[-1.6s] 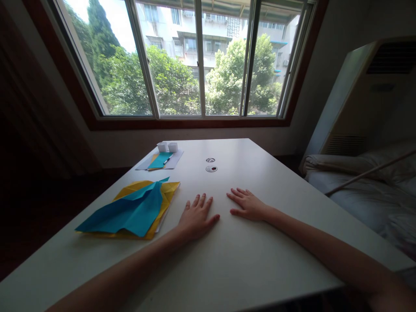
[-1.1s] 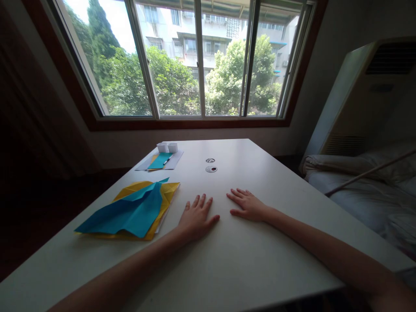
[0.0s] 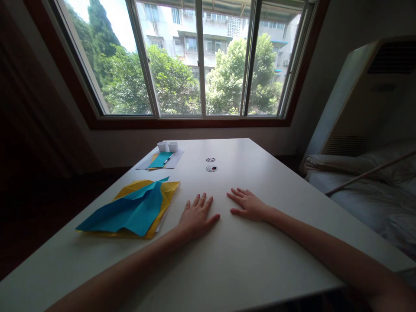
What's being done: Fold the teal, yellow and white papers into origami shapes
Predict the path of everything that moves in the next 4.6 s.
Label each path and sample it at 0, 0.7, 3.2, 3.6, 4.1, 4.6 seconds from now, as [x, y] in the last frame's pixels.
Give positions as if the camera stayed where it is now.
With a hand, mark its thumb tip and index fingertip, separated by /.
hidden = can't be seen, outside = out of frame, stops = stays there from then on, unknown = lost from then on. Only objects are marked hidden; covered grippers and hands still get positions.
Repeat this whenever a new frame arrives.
large creased teal paper sheet: [130, 211] [130, 211] hidden [215, 204] [218, 215] [220, 211]

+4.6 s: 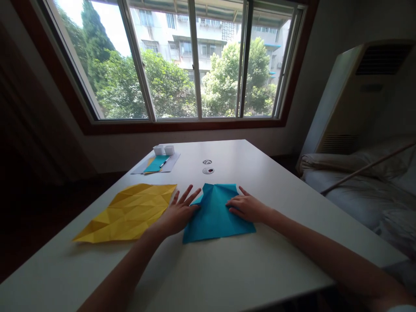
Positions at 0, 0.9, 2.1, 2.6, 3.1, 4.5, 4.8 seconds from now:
left hand: [191, 213]/[202, 209] [202, 208]/[198, 205] [208, 207]/[205, 208] [218, 220]/[213, 198] [218, 227]/[213, 199] [213, 219]/[217, 205] [218, 234]/[216, 205]
right hand: [230, 211]/[224, 207] [222, 212]/[217, 205] [223, 221]/[216, 204] [223, 225]/[217, 202] [227, 237]/[218, 202] [227, 218]/[221, 216] [229, 227]/[221, 206]

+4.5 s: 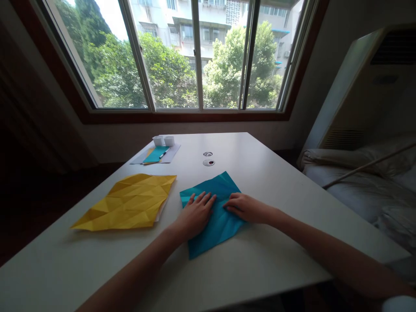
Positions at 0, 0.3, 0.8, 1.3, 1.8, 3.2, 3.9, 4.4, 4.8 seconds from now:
large creased teal paper sheet: [216, 211] [217, 211] [218, 211] [217, 210] [221, 228] [224, 229] [220, 203] [222, 203] [224, 204]
left hand: [213, 211]/[217, 197] [217, 226]/[216, 197] [217, 228]/[216, 198] [217, 223]/[216, 199] [215, 216]/[212, 214] [214, 213]/[212, 194] [199, 198]/[194, 202] [199, 202]/[194, 190] [199, 202]/[200, 196]
right hand: [227, 210]/[222, 208] [230, 220]/[221, 198] [239, 223]/[232, 191] [236, 212]/[229, 190] [229, 205]/[231, 200] [235, 199]/[232, 184] [237, 200]/[235, 193] [239, 196]/[242, 181] [239, 195]/[243, 184]

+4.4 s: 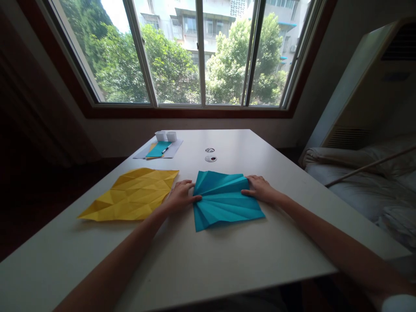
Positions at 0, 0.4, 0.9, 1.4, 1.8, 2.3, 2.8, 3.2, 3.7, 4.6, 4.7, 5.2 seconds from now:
large creased teal paper sheet: [224, 198] [226, 199] [226, 197] [226, 199] [227, 205] [227, 208] [225, 208] [222, 207] stops
left hand: [202, 196]/[197, 185] [201, 196]/[203, 191] [201, 196]/[204, 191] unknown
right hand: [241, 191]/[244, 177] [241, 190]/[245, 180] [241, 190]/[246, 177] [244, 191]/[242, 188] [249, 192]/[243, 193] [245, 199]/[242, 195] [240, 200]/[236, 198] [234, 205]/[224, 199] [226, 211]/[223, 198] unknown

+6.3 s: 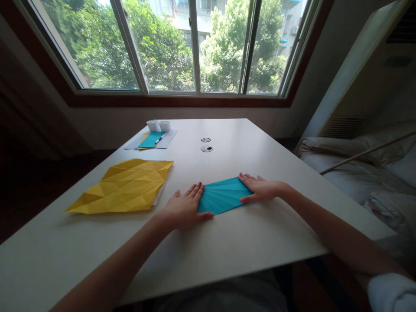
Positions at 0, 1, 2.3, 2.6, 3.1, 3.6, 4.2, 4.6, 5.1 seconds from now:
large creased teal paper sheet: [223, 195] [228, 196] [224, 197] [223, 202] [218, 207] [217, 207] stops
left hand: [214, 214]/[205, 185] [206, 207]/[205, 181] [214, 202]/[216, 187] [210, 200]/[215, 192] [214, 196]/[208, 190] [215, 201]/[215, 185] [215, 201]/[217, 185] [215, 201]/[211, 177] [215, 201]/[217, 185]
right hand: [240, 202]/[238, 176] [243, 188]/[234, 186] [245, 187]/[230, 179] [236, 194]/[230, 189] [228, 205]/[220, 192] [233, 203]/[233, 179] [237, 198]/[233, 173] [238, 198]/[228, 190] [238, 197]/[231, 191]

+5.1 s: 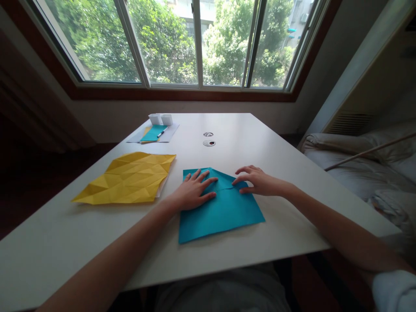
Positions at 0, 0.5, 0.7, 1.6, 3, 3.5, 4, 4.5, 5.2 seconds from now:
left hand: [216, 195]/[218, 179] [216, 194]/[219, 178] [216, 194]/[221, 181] [215, 198]/[222, 186] [215, 197]/[222, 186] [215, 202]/[221, 187] [214, 202]/[220, 187] [216, 203]/[222, 188] [217, 196]/[220, 182]
right hand: [240, 191]/[233, 186] [240, 183]/[238, 182] [240, 182]/[232, 180] [219, 171]/[212, 168] [235, 190]/[228, 190] [220, 176]/[218, 171] [215, 175]/[218, 167] [238, 186]/[239, 174] [234, 191]/[228, 184]

